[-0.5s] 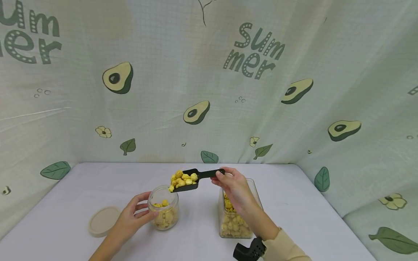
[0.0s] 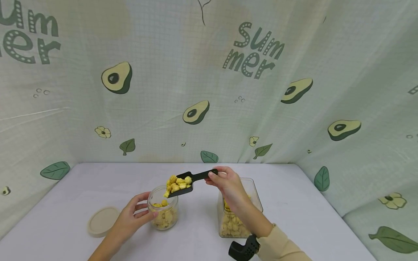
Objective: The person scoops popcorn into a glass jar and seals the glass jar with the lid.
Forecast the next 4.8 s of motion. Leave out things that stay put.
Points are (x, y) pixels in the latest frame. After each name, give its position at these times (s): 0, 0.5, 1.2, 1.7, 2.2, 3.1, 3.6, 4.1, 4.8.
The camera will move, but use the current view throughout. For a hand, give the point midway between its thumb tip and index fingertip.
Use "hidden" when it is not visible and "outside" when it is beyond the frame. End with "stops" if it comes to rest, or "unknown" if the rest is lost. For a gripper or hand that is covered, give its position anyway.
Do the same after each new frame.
black plastic scoop: (189, 181) (184, 182) (180, 184) (192, 179) (210, 174) (240, 174) (253, 177) (255, 182) (252, 186)
left hand: (153, 204) (153, 204) (153, 204) (153, 204) (153, 204) (166, 202) (202, 207) (220, 204) (226, 205)
right hand: (211, 174) (204, 172) (196, 174) (213, 169) (237, 164) (269, 166) (277, 168) (267, 175) (255, 183)

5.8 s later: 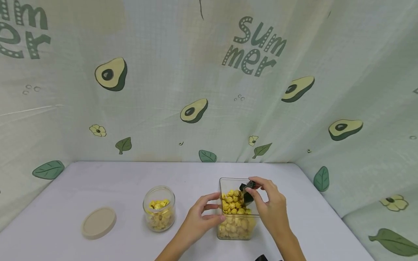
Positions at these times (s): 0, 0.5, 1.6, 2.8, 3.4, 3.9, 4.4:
black plastic scoop: (248, 191) (243, 195) (241, 195) (238, 192) (243, 189) (238, 191) (242, 187)
right hand: (251, 187) (256, 187) (254, 187) (258, 184) (266, 182) (258, 184) (266, 183)

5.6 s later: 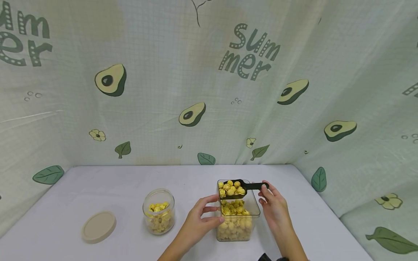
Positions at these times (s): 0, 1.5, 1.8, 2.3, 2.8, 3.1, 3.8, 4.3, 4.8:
black plastic scoop: (242, 188) (242, 186) (244, 186) (248, 183) (246, 181) (242, 180) (216, 178) (199, 177) (191, 179)
left hand: (223, 208) (223, 208) (222, 208) (222, 208) (216, 210) (204, 212) (146, 205) stops
right hand: (265, 184) (267, 185) (269, 184) (273, 182) (274, 180) (270, 180) (242, 175) (224, 173) (213, 174)

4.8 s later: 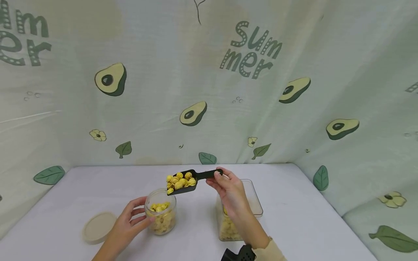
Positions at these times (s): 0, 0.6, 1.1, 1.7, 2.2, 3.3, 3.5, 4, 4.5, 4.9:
black plastic scoop: (193, 179) (187, 181) (181, 184) (178, 186) (181, 184) (223, 178) (230, 178) (241, 181) (250, 184) (253, 189)
left hand: (149, 209) (150, 209) (150, 209) (150, 209) (151, 209) (151, 209) (150, 208) (161, 207) (197, 210) (214, 210)
right hand: (215, 173) (209, 172) (202, 174) (195, 174) (195, 175) (249, 168) (256, 168) (267, 171) (269, 173) (263, 176)

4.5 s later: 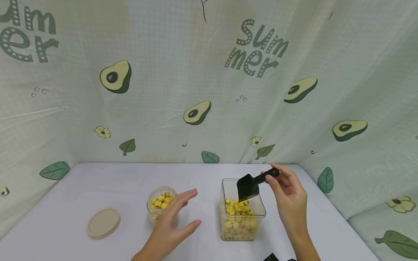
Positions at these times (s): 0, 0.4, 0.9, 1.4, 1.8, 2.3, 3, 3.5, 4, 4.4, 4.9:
black plastic scoop: (253, 184) (256, 189) (253, 196) (252, 202) (251, 208) (252, 207) (244, 210) (243, 202) (243, 199) (243, 195) (246, 191)
left hand: (199, 209) (216, 209) (224, 209) (227, 210) stops
right hand: (273, 173) (267, 176) (249, 178) (247, 183) (249, 193) (260, 189) (250, 197) (259, 191) (263, 189) (265, 187) (271, 185)

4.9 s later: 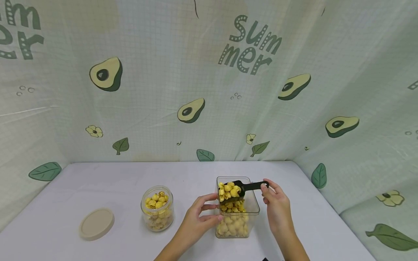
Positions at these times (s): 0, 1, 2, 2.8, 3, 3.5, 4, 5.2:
black plastic scoop: (240, 189) (242, 188) (245, 182) (226, 175) (217, 176) (199, 176) (189, 179) (182, 179)
left hand: (222, 208) (222, 208) (220, 207) (173, 197) (155, 200) (146, 205) stops
right hand: (265, 183) (268, 183) (273, 180) (255, 175) (245, 173) (227, 171) (213, 172) (199, 168)

